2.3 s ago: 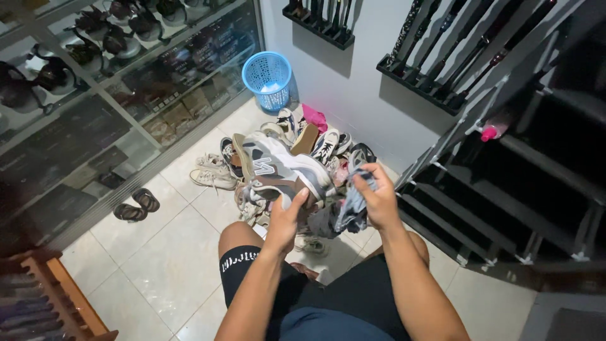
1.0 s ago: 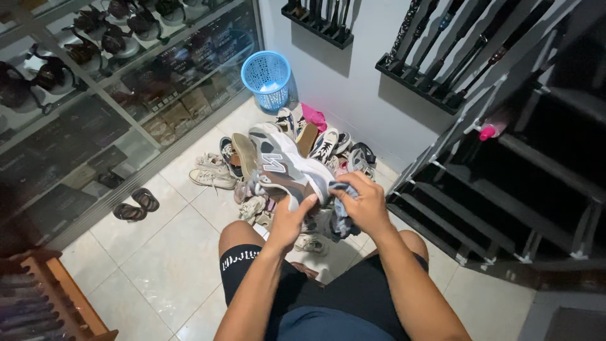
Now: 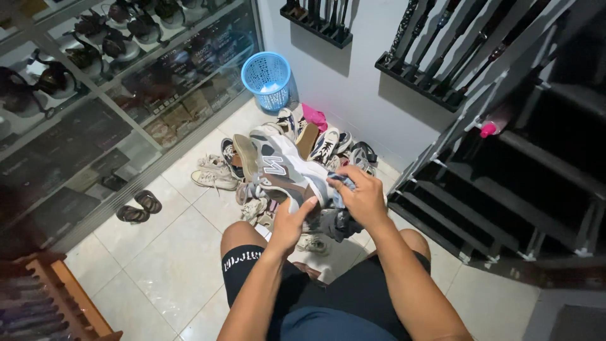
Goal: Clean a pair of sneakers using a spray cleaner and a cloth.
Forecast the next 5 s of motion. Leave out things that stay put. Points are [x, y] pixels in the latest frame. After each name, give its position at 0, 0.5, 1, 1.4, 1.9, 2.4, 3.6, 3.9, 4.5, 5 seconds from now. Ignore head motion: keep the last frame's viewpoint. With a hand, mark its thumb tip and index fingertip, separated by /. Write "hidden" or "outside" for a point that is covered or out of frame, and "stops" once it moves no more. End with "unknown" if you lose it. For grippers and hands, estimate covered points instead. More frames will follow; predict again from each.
gray, brown and white sneaker: [289, 168] [287, 167] [287, 165] [307, 163] [332, 176] [323, 173] [297, 169] [299, 173] [289, 178] [285, 179]
gray-blue patterned cloth: [339, 207] [339, 208] [340, 210] [354, 196] [357, 211] [350, 215] [355, 203] [330, 204] stops
left hand: [312, 200]/[316, 195] [311, 196]/[312, 193] [312, 197]/[313, 193] [315, 217]/[316, 212] [293, 198]/[279, 172] [272, 179]/[278, 169] [309, 180]/[315, 172] [316, 182]/[324, 178] [308, 184]/[312, 179] [304, 184]/[311, 181]
right hand: [331, 181]/[337, 174] [332, 188]/[337, 179] [331, 193]/[335, 185] [353, 166]/[347, 168] [373, 167]/[357, 155] [381, 166]/[360, 157] [386, 166]/[383, 165] [332, 195]/[331, 185] [333, 186]/[334, 176] [333, 182]/[334, 175]

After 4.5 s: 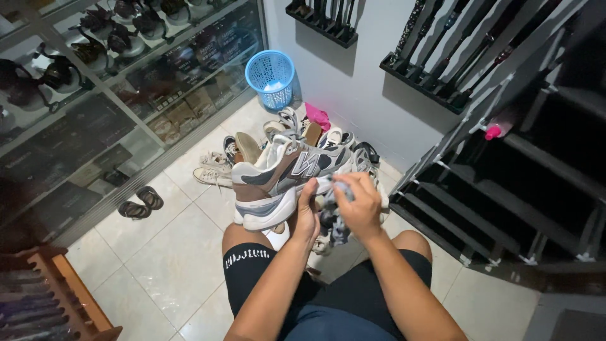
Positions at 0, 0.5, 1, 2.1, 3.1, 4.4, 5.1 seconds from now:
gray, brown and white sneaker: [292, 178] [288, 179] [299, 168] [338, 155] [299, 161] [291, 166] [290, 167]
gray-blue patterned cloth: [335, 210] [333, 208] [379, 200] [450, 183] [370, 220] [351, 220] [354, 220]
spray bottle with pink cap: [498, 128] [498, 128] [498, 128] [494, 137] [384, 192] [356, 202] [366, 195]
left hand: [310, 185]/[314, 180] [307, 185]/[314, 181] [315, 176]/[322, 169] [352, 161]/[358, 157] [312, 166]/[319, 156] [303, 170]/[314, 161] [303, 172]/[316, 162]
right hand: [336, 187]/[337, 178] [336, 183]/[337, 176] [393, 162]/[402, 170] [474, 138]/[496, 128] [360, 200]/[389, 176] [336, 206]/[358, 183] [344, 195]/[367, 177]

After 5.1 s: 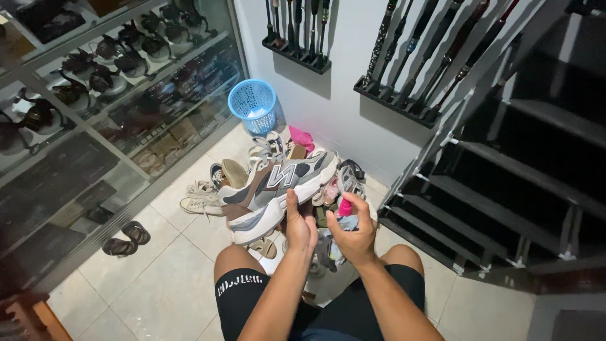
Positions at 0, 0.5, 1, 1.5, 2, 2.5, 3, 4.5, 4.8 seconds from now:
gray, brown and white sneaker: [275, 189] [275, 190] [277, 189] [280, 184] [295, 176] [290, 181] [281, 192] [279, 198] [283, 197]
gray-blue patterned cloth: [339, 237] [342, 230] [350, 225] [389, 208] [435, 206] [430, 204] [341, 215] [326, 221] [334, 221]
spray bottle with pink cap: [347, 211] [353, 203] [364, 195] [414, 180] [475, 153] [474, 144] stops
left hand: [287, 194]/[300, 183] [286, 195]/[299, 184] [287, 195]/[296, 185] [289, 189]/[300, 180] [303, 181]/[313, 172] [298, 187]/[306, 180] [290, 197]/[296, 187] [292, 204]/[297, 194] [296, 202]/[299, 197]
right hand: [328, 213]/[347, 194] [334, 205]/[354, 186] [343, 198]/[368, 178] [397, 184]/[413, 169] [462, 161]/[476, 150] [450, 175]/[483, 167] [355, 192]/[358, 186] [329, 191]/[328, 187] [340, 185]/[338, 182]

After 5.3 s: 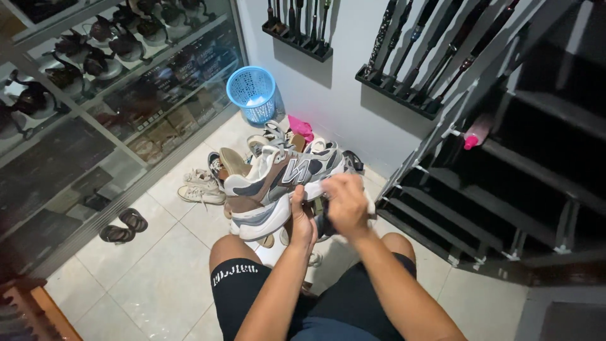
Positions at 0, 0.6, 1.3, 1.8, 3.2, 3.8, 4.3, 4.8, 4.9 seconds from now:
gray-blue patterned cloth: [326, 216] [325, 222] [319, 228] [322, 221] [321, 221] [321, 233] [315, 234] [319, 236] [319, 229]
right hand: [329, 187]/[326, 184] [323, 188]/[321, 185] [312, 197]/[312, 193] [325, 185]/[323, 180] [321, 186]/[319, 181] [309, 200]/[303, 192] [308, 203]/[302, 196] [312, 202]/[309, 195] [321, 198]/[319, 192]

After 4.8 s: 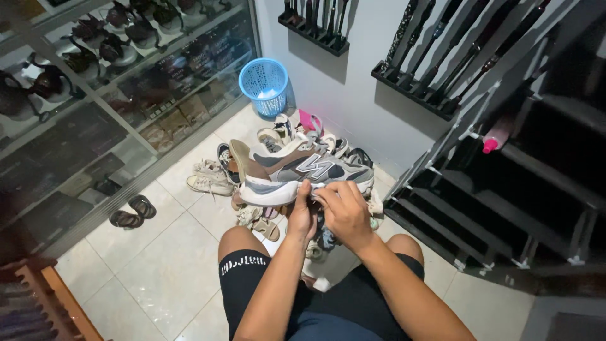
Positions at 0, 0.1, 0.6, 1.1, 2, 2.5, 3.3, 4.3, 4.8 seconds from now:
gray, brown and white sneaker: [303, 174] [301, 173] [304, 173] [300, 173] [300, 174] [290, 175] stops
gray-blue patterned cloth: [327, 232] [328, 226] [329, 230] [329, 226] [328, 229] [341, 210] [336, 209] [338, 208] [349, 208]
left hand: [305, 183]/[314, 184] [300, 181]/[307, 180] [304, 182]/[311, 180] [299, 180]/[306, 179] [302, 183]/[308, 180] [293, 183]/[301, 171] [299, 190]/[305, 179] [294, 187]/[305, 176] [293, 184]/[306, 172]
right hand: [321, 198]/[319, 191] [331, 194]/[329, 188] [329, 196]/[328, 189] [332, 193]/[330, 190] [322, 201]/[319, 194] [352, 176]/[355, 169] [349, 171]/[354, 169] [353, 168]/[359, 168] [358, 168]/[363, 167]

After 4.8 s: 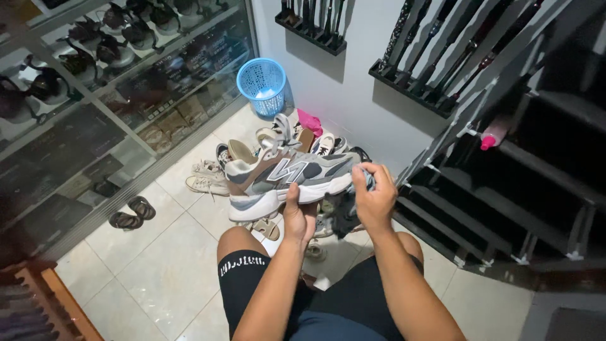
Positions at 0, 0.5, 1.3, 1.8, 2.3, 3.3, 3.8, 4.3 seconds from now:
gray-blue patterned cloth: [347, 208] [344, 217] [344, 214] [340, 216] [337, 217] [330, 220] [327, 218] [333, 215]
left hand: [291, 186]/[305, 174] [303, 186]/[306, 178] [303, 184]/[304, 177] [303, 184]/[303, 181] [303, 185]/[304, 184] [306, 188]/[300, 177] [307, 184]/[304, 177] [305, 183]/[301, 175]
right hand: [356, 169]/[361, 167] [354, 182]/[356, 177] [353, 176]/[356, 173] [346, 180]/[350, 176] [342, 185]/[344, 180] [335, 198]/[329, 190] stops

